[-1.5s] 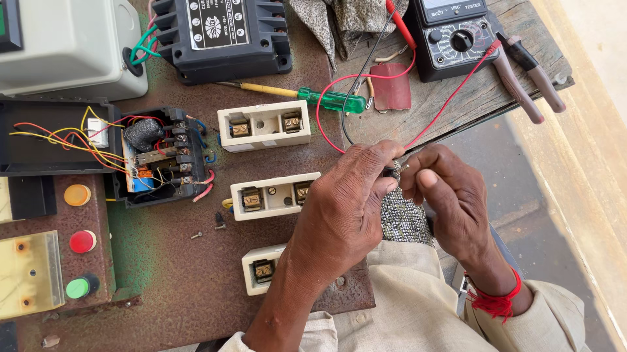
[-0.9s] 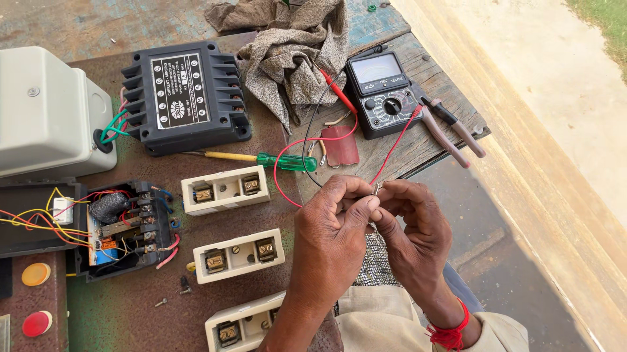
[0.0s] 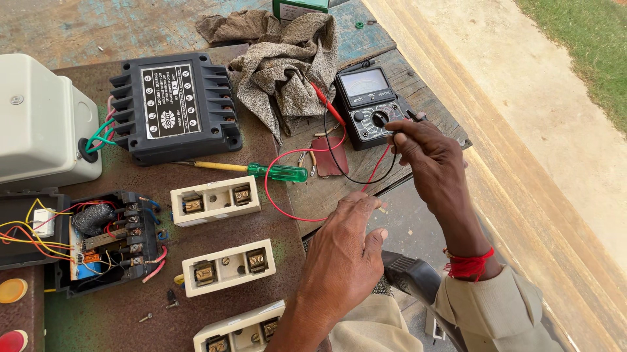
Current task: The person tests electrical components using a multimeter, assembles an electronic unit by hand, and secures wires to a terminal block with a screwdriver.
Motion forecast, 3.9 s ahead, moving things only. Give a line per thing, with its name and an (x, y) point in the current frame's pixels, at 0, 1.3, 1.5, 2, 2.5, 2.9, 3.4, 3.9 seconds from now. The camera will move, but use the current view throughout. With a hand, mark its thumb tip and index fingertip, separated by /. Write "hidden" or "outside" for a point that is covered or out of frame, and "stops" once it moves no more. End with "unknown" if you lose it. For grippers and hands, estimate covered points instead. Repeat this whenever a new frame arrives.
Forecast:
right hand: (398, 134)/(388, 125) (371, 129)/(366, 119) (372, 131)/(372, 125) (368, 123)/(376, 129) (368, 124)/(377, 132) (371, 108)/(382, 122) (361, 123)/(378, 124) (365, 128)/(365, 127)

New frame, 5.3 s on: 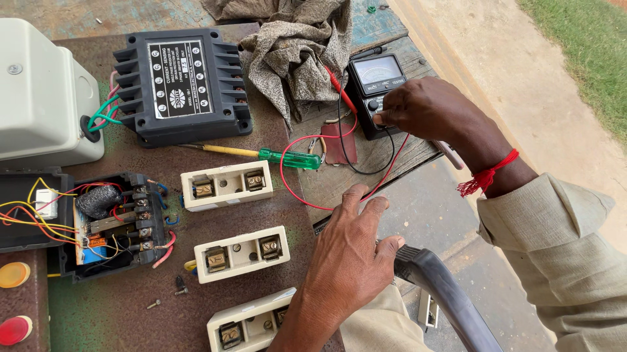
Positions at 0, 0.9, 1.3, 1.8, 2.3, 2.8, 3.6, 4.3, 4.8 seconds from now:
red multimeter test probe: (341, 91) (341, 91) (341, 91) (330, 90) (376, 194) (348, 192) (347, 211) (223, 276) (254, 174)
black multimeter test probe: hidden hidden (294, 134) (236, 171) (310, 208) (311, 215) (184, 250) (161, 257) (162, 247)
left hand: (399, 244)/(379, 199) (376, 199)/(362, 176) (313, 152)/(313, 131) (233, 189)/(258, 177) (317, 214)/(320, 189) (312, 226)/(312, 202) (207, 260)/(187, 250) (186, 263)/(162, 240) (164, 237)/(140, 221)
right hand: (376, 118)/(395, 122) (369, 63)/(373, 72) (347, 239)/(343, 209) (326, 105)/(339, 96) (384, 197)/(356, 176) (347, 196)/(331, 183) (368, 200)/(337, 190) (215, 285)/(203, 255) (238, 171)/(226, 158)

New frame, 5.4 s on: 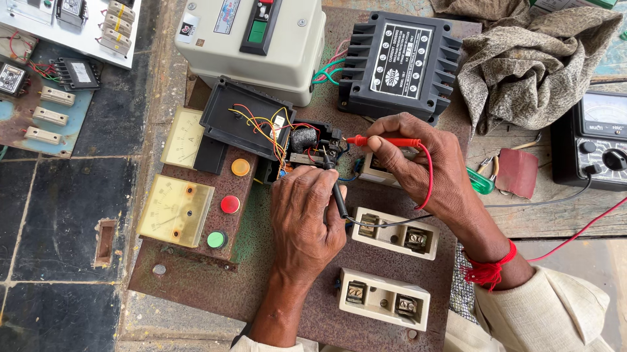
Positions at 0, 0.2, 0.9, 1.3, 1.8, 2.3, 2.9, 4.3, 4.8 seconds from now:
black multimeter test probe: (337, 194) (338, 193) (341, 193) (340, 189) (343, 196) (348, 210) (351, 199) (348, 191) (355, 195)
left hand: (343, 189)/(336, 171) (348, 192)/(338, 172) (353, 193)/(342, 174) (345, 181)/(337, 167) (334, 189)/(337, 171) (354, 198)/(344, 183) (357, 190)/(345, 176) (339, 189)/(341, 169) (345, 188)/(344, 171)
right hand: (371, 142)/(371, 136) (369, 141)/(369, 136) (355, 149)/(356, 137) (351, 147)/(354, 138) (354, 149)/(356, 143) (362, 144)/(362, 139) stops

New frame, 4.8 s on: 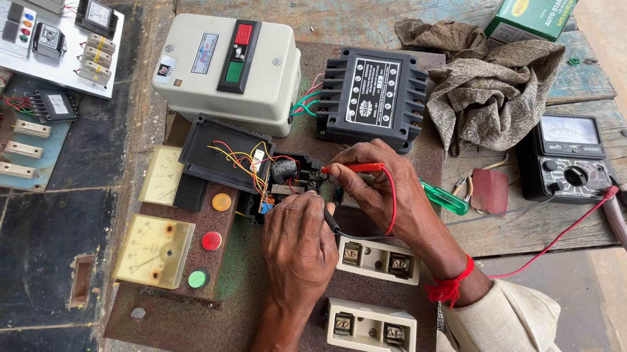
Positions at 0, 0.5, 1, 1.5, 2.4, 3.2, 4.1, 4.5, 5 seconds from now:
red multimeter test probe: (356, 167) (360, 173) (346, 178) (346, 180) (316, 160) (318, 163) (325, 166) (333, 159) (341, 157)
black multimeter test probe: (330, 219) (333, 219) (316, 219) (318, 219) (317, 219) (320, 220) (321, 221) (327, 227) (337, 224)
right hand: (333, 172)/(337, 166) (336, 177)/(340, 172) (322, 185)/(328, 181) (322, 188)/(328, 182) (301, 177)/(316, 171) (302, 182)/(318, 174) (306, 182)/(314, 174) (314, 175)/(322, 164) (317, 173)/(321, 162)

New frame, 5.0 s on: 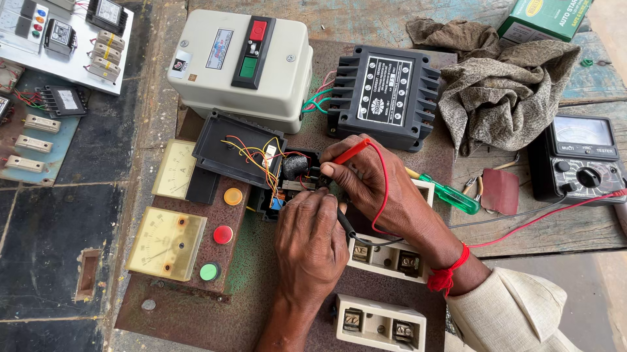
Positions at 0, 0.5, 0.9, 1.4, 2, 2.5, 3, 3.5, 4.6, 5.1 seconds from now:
red multimeter test probe: (349, 154) (344, 165) (327, 182) (329, 180) (341, 178) (360, 166) (356, 172) (357, 170) (357, 165) (356, 164)
black multimeter test probe: (344, 221) (348, 221) (333, 230) (329, 231) (341, 231) (346, 226) (348, 227) (349, 229) (361, 233) (362, 236)
left hand: (335, 212)/(333, 193) (338, 214)/(335, 191) (322, 212)/(325, 197) (332, 215)/(324, 198) (326, 216)/(329, 197) (335, 215)/(333, 197) (336, 215)/(334, 197) (338, 215)/(335, 199) (350, 224)/(344, 205) (348, 225)/(343, 207)
right hand: (324, 170)/(328, 158) (322, 179)/(328, 168) (316, 193)/(316, 179) (316, 192)/(320, 180) (326, 187)/(324, 177) (333, 176)/(333, 166) stops

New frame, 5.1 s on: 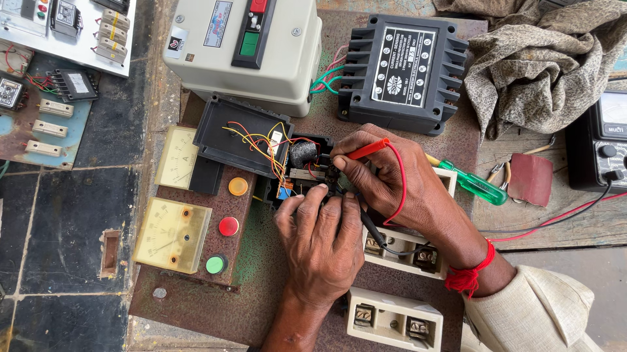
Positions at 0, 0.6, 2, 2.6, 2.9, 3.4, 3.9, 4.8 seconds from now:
black multimeter test probe: (371, 227) (354, 230) (378, 256) (373, 241) (357, 233) (368, 237) (368, 238) (348, 237)
left hand: (357, 215)/(352, 196) (351, 216)/(344, 197) (367, 240)/(360, 225) (361, 227)/(347, 212) (344, 221)/(343, 206) (353, 224)/(351, 210) (365, 224)/(354, 207) (347, 223)/(340, 208)

